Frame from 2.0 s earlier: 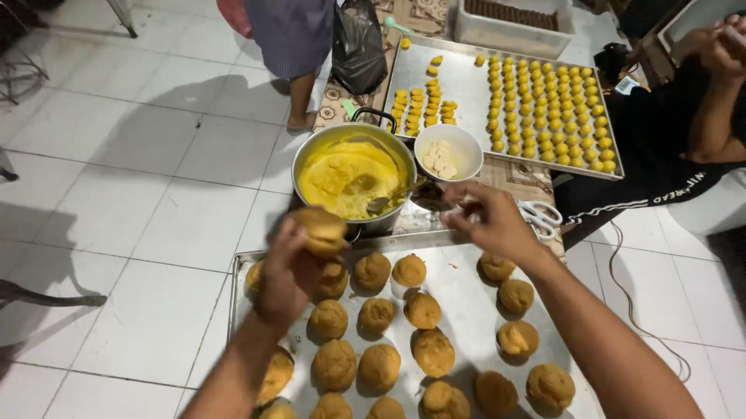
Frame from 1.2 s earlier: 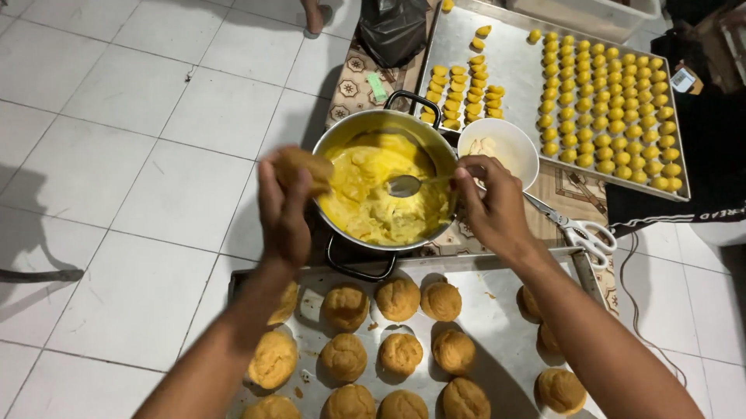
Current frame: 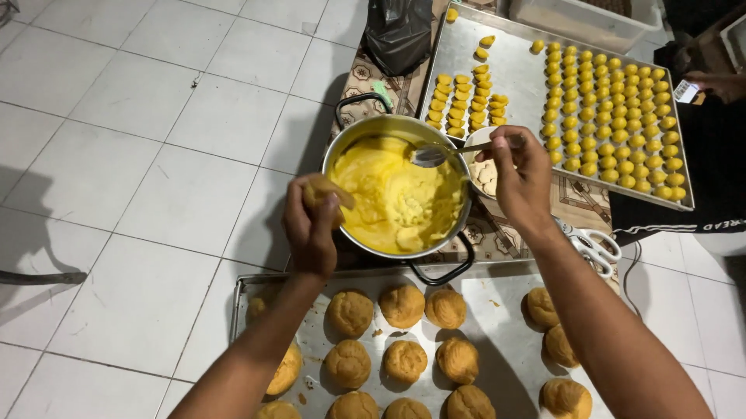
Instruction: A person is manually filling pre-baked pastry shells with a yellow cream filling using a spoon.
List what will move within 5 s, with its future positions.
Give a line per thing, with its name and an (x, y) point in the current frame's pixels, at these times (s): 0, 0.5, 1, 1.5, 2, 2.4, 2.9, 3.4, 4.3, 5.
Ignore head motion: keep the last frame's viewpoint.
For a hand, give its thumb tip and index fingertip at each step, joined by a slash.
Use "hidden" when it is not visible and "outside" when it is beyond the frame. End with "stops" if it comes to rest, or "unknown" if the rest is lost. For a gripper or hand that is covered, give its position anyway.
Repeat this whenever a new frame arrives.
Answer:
metal pot of yellow cream: (397, 187) (384, 186) (377, 183) (380, 180) (378, 190) (378, 196) (377, 191) stops
metal spoon: (457, 150) (459, 157) (442, 172) (440, 164) (444, 175) (440, 172) (395, 133) (390, 135) (419, 153) (405, 146)
golden pastry shell: (325, 196) (384, 238) (342, 190) (261, 168) (257, 194) (255, 192) (256, 169) stops
left hand: (333, 193)/(325, 181) (403, 241)/(390, 223) (353, 180)/(350, 176) (242, 156)/(260, 160) (234, 187)/(259, 186) (231, 181)/(250, 186) (237, 157)/(243, 161) (237, 156)/(245, 158) stops
right hand: (502, 138)/(490, 137) (501, 151)/(490, 148) (485, 171)/(472, 167) (492, 172)/(482, 168) (492, 188)/(485, 184) (475, 163)/(463, 163) (408, 131)/(399, 130) (406, 131)/(397, 134) (424, 139)/(420, 138) (423, 137)/(413, 139)

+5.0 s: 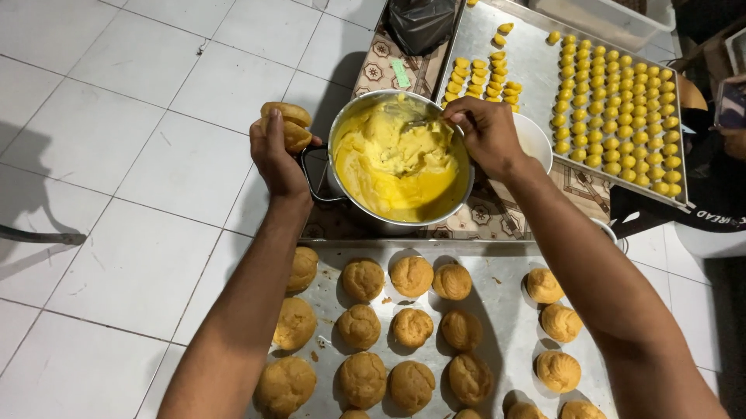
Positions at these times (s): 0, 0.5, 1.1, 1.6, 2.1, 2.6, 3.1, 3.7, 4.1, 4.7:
metal spoon: (432, 120) (443, 132) (420, 111) (430, 128) (441, 127) (467, 141) (440, 158) (430, 145) (439, 135) (433, 150)
golden pastry shell: (287, 127) (287, 127) (287, 125) (288, 125) (288, 126) (342, 140) (348, 151) (321, 138) stops
left hand: (271, 110)/(274, 115) (269, 109)/(275, 115) (270, 108)/(275, 114) (270, 108)/(275, 114) (274, 111)/(285, 121) (336, 127)/(327, 106) (348, 137)/(334, 116) (320, 124)/(305, 105) (317, 120)/(305, 105) (310, 121)/(300, 108)
right hand: (451, 113)/(440, 114) (456, 111)/(450, 115) (435, 103)/(429, 107) (437, 110)/(435, 114) (465, 97)/(460, 100) (496, 124)/(497, 122) (450, 161)/(444, 165) (441, 147)/(435, 147) (459, 133)/(452, 131) (444, 146)/(437, 143)

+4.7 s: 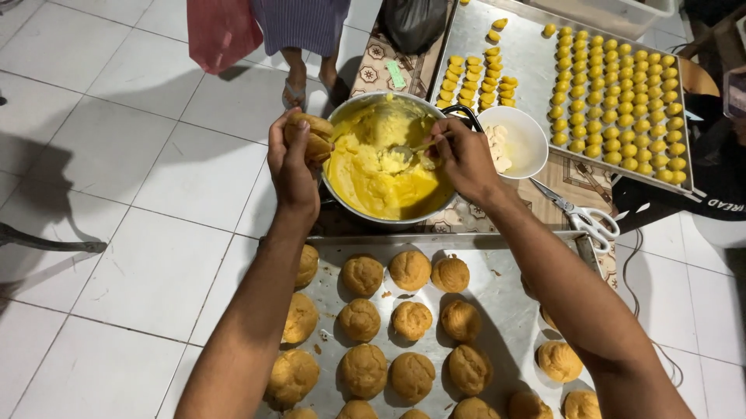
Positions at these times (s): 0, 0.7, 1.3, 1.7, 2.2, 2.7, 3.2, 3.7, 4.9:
metal spoon: (424, 145) (406, 144) (406, 146) (407, 141) (469, 159) (543, 201) (568, 235) (604, 285) outside
golden pastry shell: (311, 137) (309, 136) (310, 137) (312, 135) (360, 158) (446, 201) (464, 215) (489, 228) outside
left hand: (301, 122)/(294, 111) (299, 120)/(294, 109) (300, 121)/(294, 110) (302, 119)/(292, 105) (348, 139)/(349, 145) (429, 177)/(430, 193) (451, 198)/(464, 206) (474, 205)/(495, 219) outside
right hand: (435, 141)/(427, 138) (422, 135)/(411, 134) (429, 132)/(423, 128) (441, 130)/(439, 125) (512, 153)/(516, 144) (606, 193)/(615, 182) (619, 255)/(621, 246) (637, 318)/(609, 308) outside

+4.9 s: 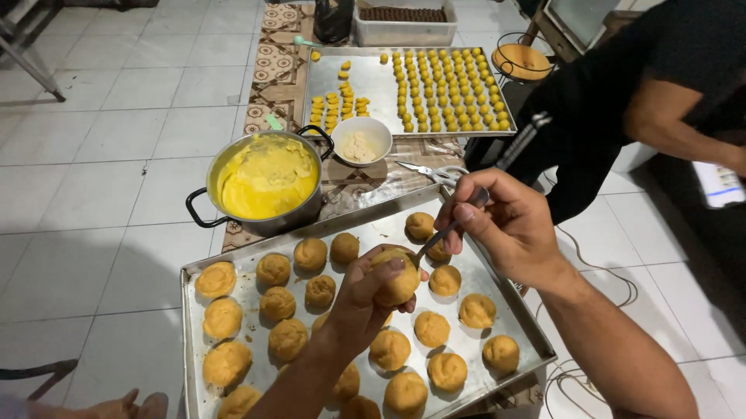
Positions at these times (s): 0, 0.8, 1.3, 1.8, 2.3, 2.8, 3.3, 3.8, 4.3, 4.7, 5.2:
metal spoon: (443, 233) (466, 246) (468, 255) (480, 262) (501, 254) (464, 263) (473, 250) (532, 326) (565, 367) (554, 356) (542, 348)
golden pastry shell: (394, 277) (413, 284) (417, 288) (422, 292) (403, 281) (401, 298) (405, 319) (386, 276) (413, 291) stops
left hand: (403, 263)/(408, 260) (429, 273)/(425, 271) (435, 277)/(428, 280) (440, 282)/(433, 281) (415, 289)/(407, 275) (417, 294)/(422, 288) (429, 325)/(431, 306) (403, 281)/(395, 269) (419, 306)/(410, 282) (411, 307)/(414, 284) (416, 300)/(415, 277)
right hand: (461, 210)/(456, 202) (481, 224)/(475, 210) (483, 234)/(478, 214) (492, 246)/(481, 219) (546, 187)/(546, 182) (489, 207)/(486, 213) (503, 196)/(497, 203) (573, 267)/(567, 274) (611, 328)/(603, 327) (596, 318)/(586, 313) (583, 307)/(573, 302)

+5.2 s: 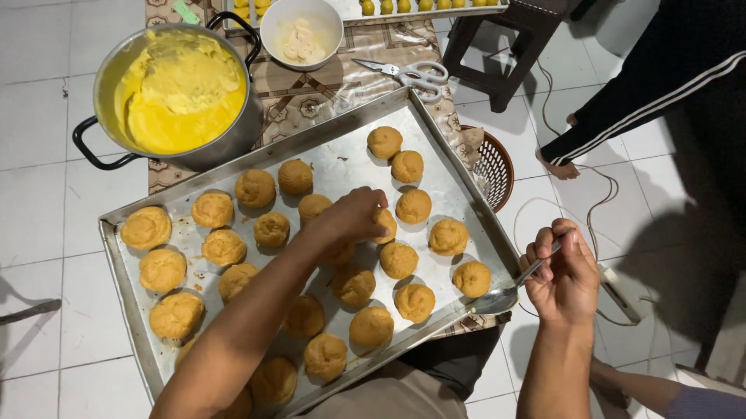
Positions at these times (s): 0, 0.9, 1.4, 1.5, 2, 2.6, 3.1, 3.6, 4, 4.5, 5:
metal spoon: (520, 280) (513, 278) (517, 283) (517, 284) (524, 286) (528, 291) (526, 294) (523, 291) (524, 284) (511, 276) (325, 269)
golden pastry shell: (413, 206) (413, 206) (413, 206) (413, 206) (413, 206) (413, 206) (413, 206) (413, 206) (418, 205) (386, 208) (259, 233)
left hand: (385, 234)/(384, 207) (384, 279)/(405, 247) (383, 280)/(405, 255) (385, 278)/(405, 256) (385, 278)/(407, 258) (383, 280)/(414, 262) (400, 281)/(411, 264) (401, 223)/(404, 200) (415, 223)/(421, 191) (387, 233)/(388, 177) (242, 267)/(258, 200)
right hand: (570, 236)/(560, 231) (567, 234)/(555, 228) (572, 239)/(561, 234) (572, 241)/(560, 236) (578, 248)/(568, 242) (582, 255)/(571, 251) (583, 255)/(571, 251) (577, 251)/(566, 244) (579, 250)/(569, 243) (546, 223)/(534, 210) (304, 224)/(278, 206)

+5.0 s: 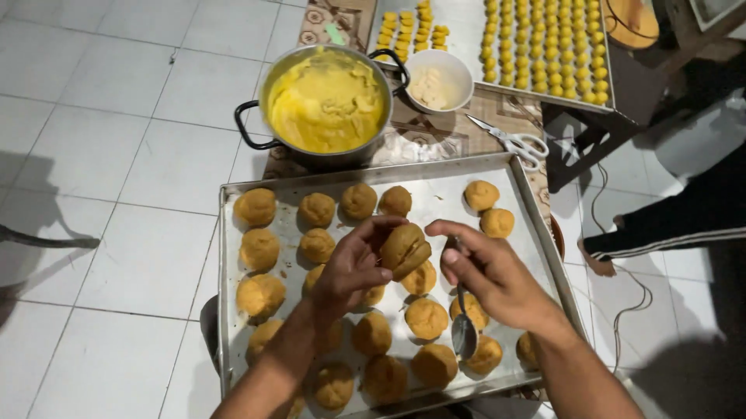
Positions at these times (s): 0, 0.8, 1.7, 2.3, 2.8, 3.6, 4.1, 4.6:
metal spoon: (460, 300) (475, 325) (428, 215) (351, 109) (346, 102) (333, 111) (322, 125) (313, 133)
golden pastry shell: (404, 250) (416, 269) (300, 176) (224, 97) (234, 127) (269, 132) (265, 130) (262, 129)
left hand: (389, 276)/(405, 220) (399, 248)/(420, 244) (268, 161)/(301, 167) (193, 80)/(221, 88) (206, 114)/(234, 111) (255, 116)/(267, 125) (251, 111)/(267, 119) (244, 109)/(265, 120)
right hand: (451, 255)/(428, 231) (451, 262)/(425, 257) (460, 181)/(449, 187) (376, 103)/(371, 99) (371, 92)/(368, 89) (350, 96)/(347, 96) (337, 110)/(333, 109) (332, 118)/(329, 113)

